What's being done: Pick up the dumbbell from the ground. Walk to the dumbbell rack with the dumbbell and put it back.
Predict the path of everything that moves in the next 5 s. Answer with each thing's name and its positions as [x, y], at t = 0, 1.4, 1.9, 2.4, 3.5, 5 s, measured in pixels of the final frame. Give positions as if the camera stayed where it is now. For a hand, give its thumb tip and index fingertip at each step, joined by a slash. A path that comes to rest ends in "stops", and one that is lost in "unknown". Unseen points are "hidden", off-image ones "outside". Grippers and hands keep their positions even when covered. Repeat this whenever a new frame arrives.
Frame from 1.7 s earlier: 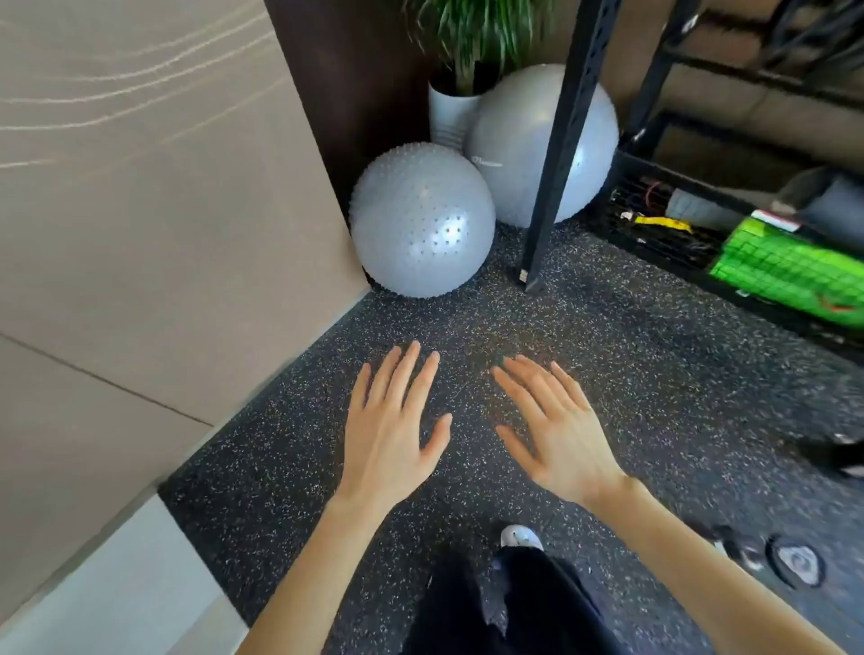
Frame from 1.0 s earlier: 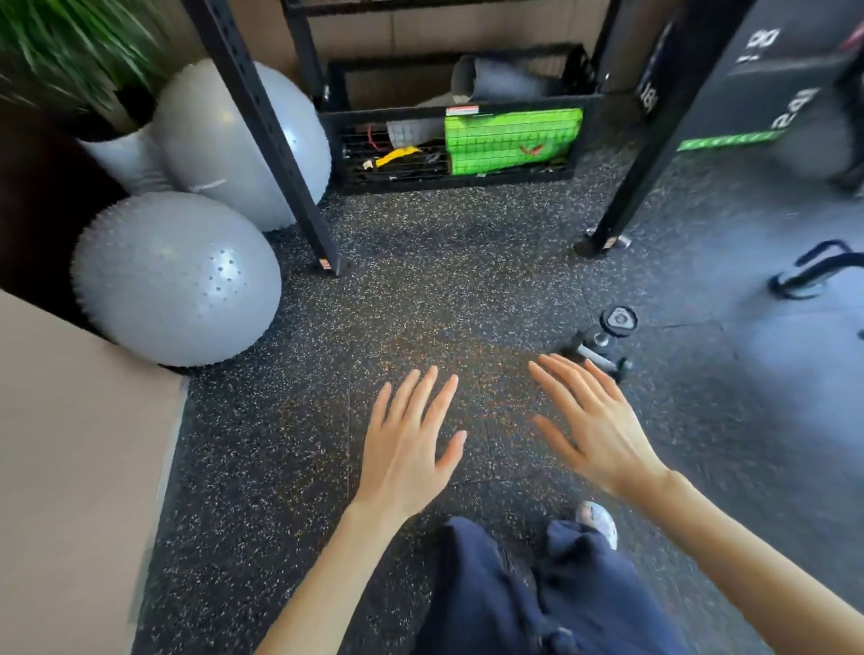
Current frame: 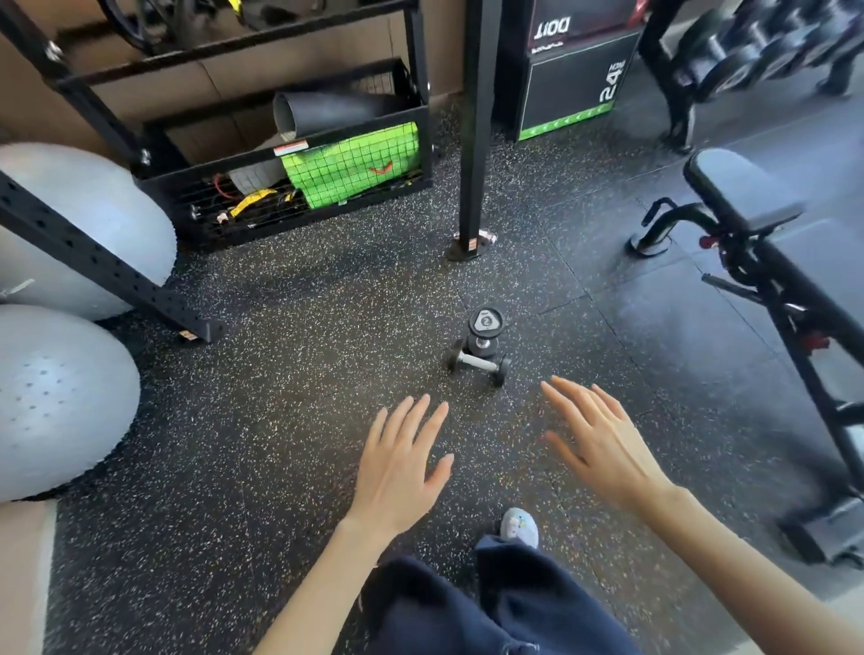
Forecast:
small black dumbbell with chrome handle: [479, 363] [479, 363] [479, 363] [480, 361] [507, 326] [798, 271]
left hand: [447, 451]/[439, 407] [443, 330]/[439, 320] [453, 360]/[447, 349] [456, 362]/[452, 348] [438, 319]/[435, 303] [696, 219]/[704, 198]
right hand: [545, 425]/[545, 386] [489, 321]/[491, 309] [469, 360]/[473, 350] [462, 358]/[467, 352] [487, 305]/[490, 308] [788, 223]/[783, 229]

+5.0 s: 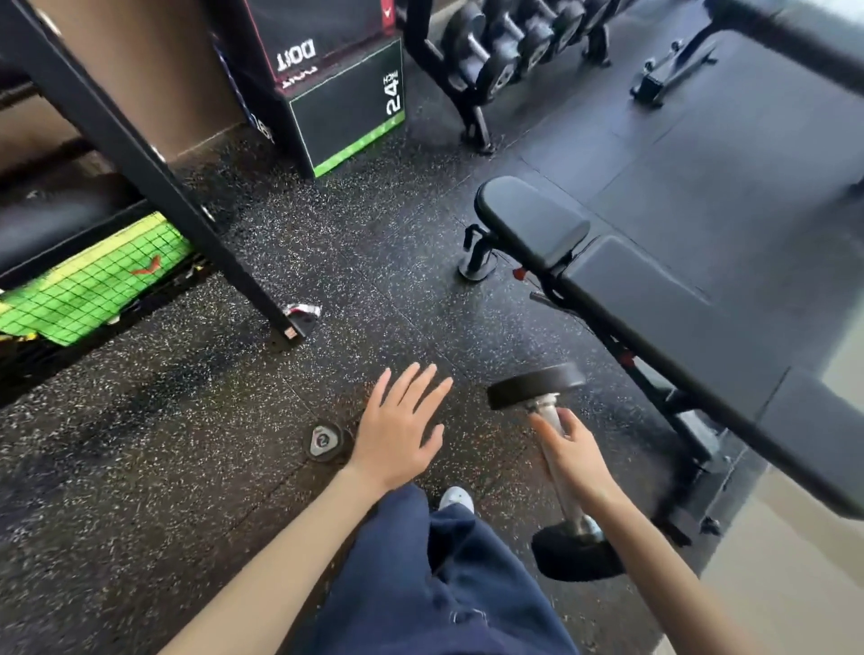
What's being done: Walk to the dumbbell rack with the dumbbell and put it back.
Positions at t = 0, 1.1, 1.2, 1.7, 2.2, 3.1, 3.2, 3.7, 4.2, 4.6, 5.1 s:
small black dumbbell with chrome handle: [558, 473] [485, 188] [478, 163] [481, 60] outside outside outside outside outside outside outside
left hand: [437, 427]/[444, 382] [410, 209]/[412, 190] [407, 193]/[407, 175] [413, 85]/[411, 71] [402, 24]/[407, 10] outside outside outside outside outside outside
right hand: [532, 416]/[531, 419] [465, 196]/[473, 186] [460, 174]/[467, 168] [465, 73]/[472, 70] [449, 8]/[461, 1] outside outside outside outside outside outside

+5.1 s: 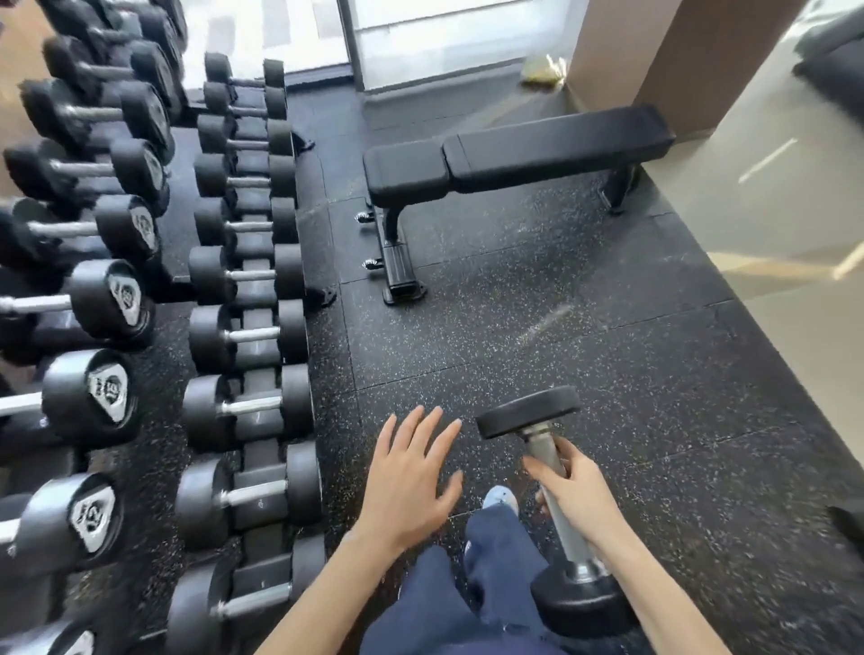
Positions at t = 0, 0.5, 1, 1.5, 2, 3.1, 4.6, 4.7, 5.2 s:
small black dumbbell with chrome handle: [558, 505] [671, 403] [692, 266] [732, 210] [830, 141] outside outside outside outside
left hand: [457, 475]/[452, 427] [561, 357]/[553, 329] [601, 226]/[596, 209] [646, 168]/[639, 156] [743, 120]/[730, 115] [753, 5]/[736, 5] outside outside outside
right hand: [522, 457]/[531, 438] [639, 367]/[642, 355] [666, 244]/[666, 236] [711, 193]/[710, 194] [806, 127]/[803, 129] outside outside outside outside

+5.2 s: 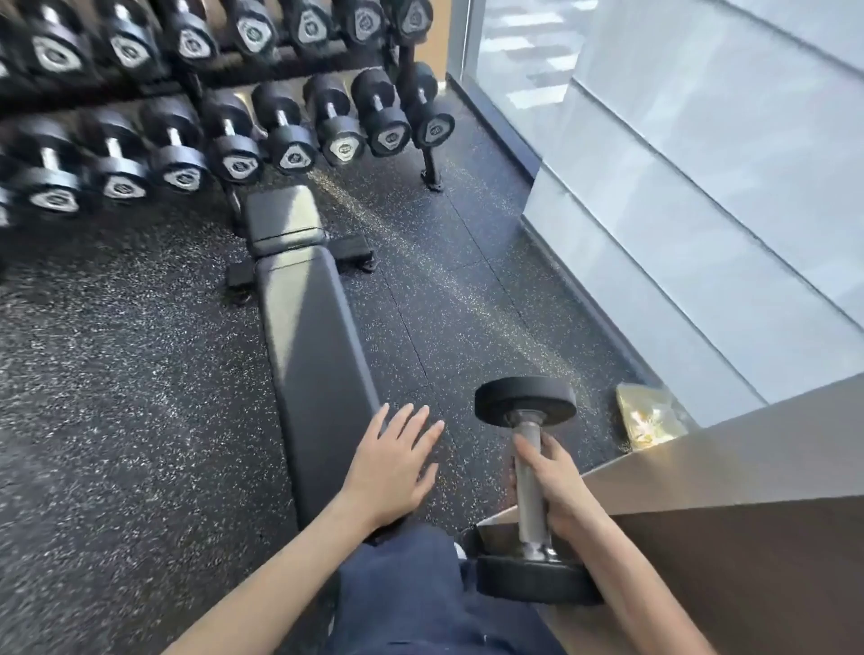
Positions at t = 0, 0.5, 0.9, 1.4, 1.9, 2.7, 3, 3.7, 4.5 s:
small black dumbbell with chrome handle: [531, 489] [522, 454] [524, 418] [521, 297] [511, 205] [539, 80] [527, 30] outside outside
left hand: [429, 470]/[427, 436] [428, 439]/[415, 417] [443, 385]/[439, 366] [449, 257]/[455, 251] [443, 188]/[443, 187] [481, 88]/[476, 94] [476, 50]/[472, 56] outside/[462, 5] outside
right hand: [507, 439]/[512, 440] [503, 401]/[506, 405] [509, 372]/[511, 370] [514, 265]/[520, 268] [496, 184]/[502, 186] [522, 68]/[524, 68] [510, 23]/[511, 21] outside outside

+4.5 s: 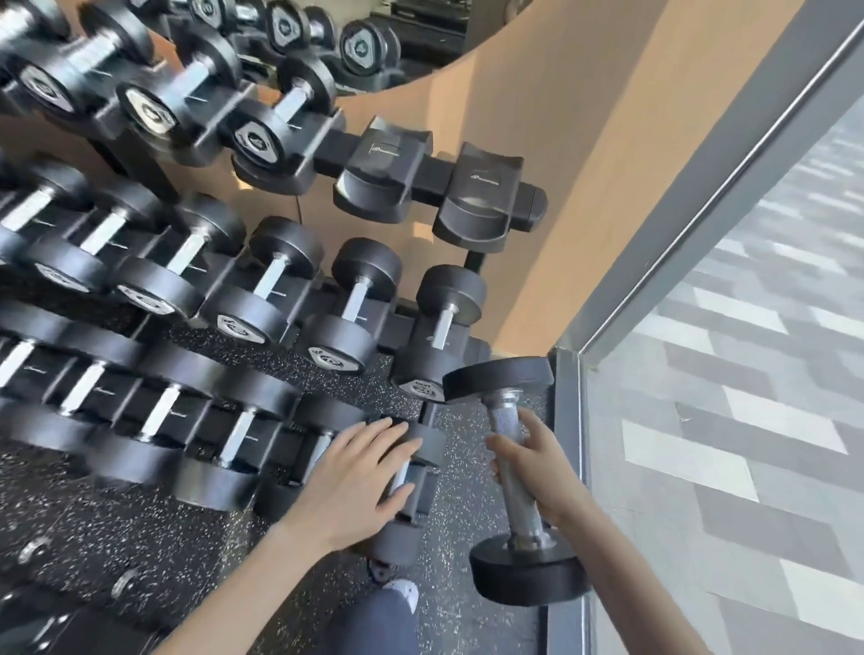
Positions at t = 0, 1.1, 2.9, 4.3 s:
small black dumbbell with chrome handle: [516, 475] [589, 214] [492, 162] [519, 136]
left hand: [407, 483]/[412, 444] [544, 256]/[521, 250] [519, 225]/[499, 219] [528, 226]/[501, 235]
right hand: [482, 436]/[489, 410] [560, 203]/[554, 192] [501, 182]/[473, 193] [516, 160]/[494, 151]

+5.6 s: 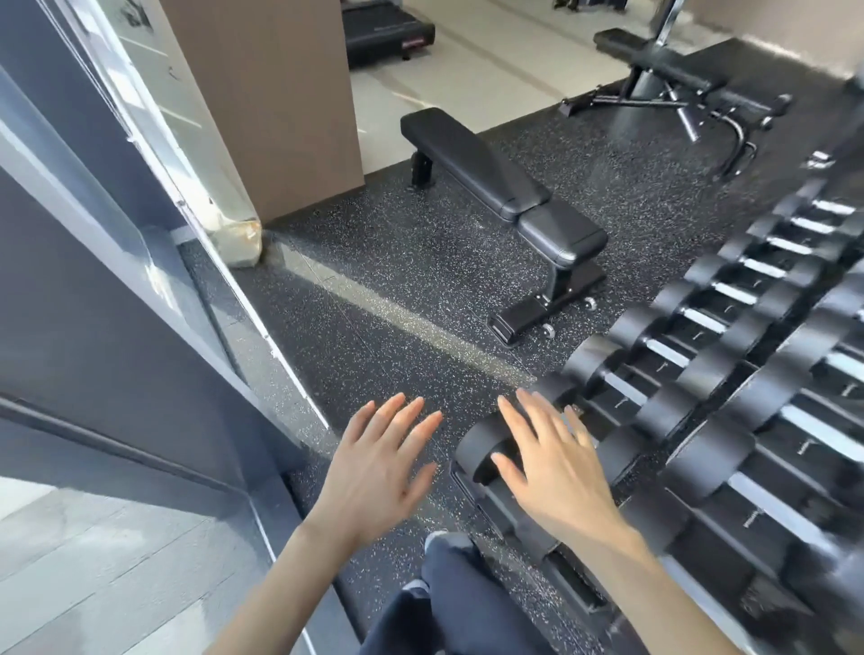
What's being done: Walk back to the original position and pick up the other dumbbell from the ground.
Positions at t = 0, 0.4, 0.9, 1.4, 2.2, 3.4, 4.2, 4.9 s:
left hand: [432, 466]/[431, 420] [408, 380]/[407, 354] [460, 246]/[461, 233] [468, 179]/[477, 174] [543, 155]/[556, 149] [704, 95]/[713, 92] [784, 86]/[785, 87] [790, 70]/[791, 72]
right hand: [499, 450]/[509, 407] [471, 365]/[480, 341] [510, 254]/[521, 243] [504, 202]/[520, 204] [582, 162]/[597, 165] [754, 96]/[771, 93] [826, 92]/[833, 92] [823, 76]/[827, 80]

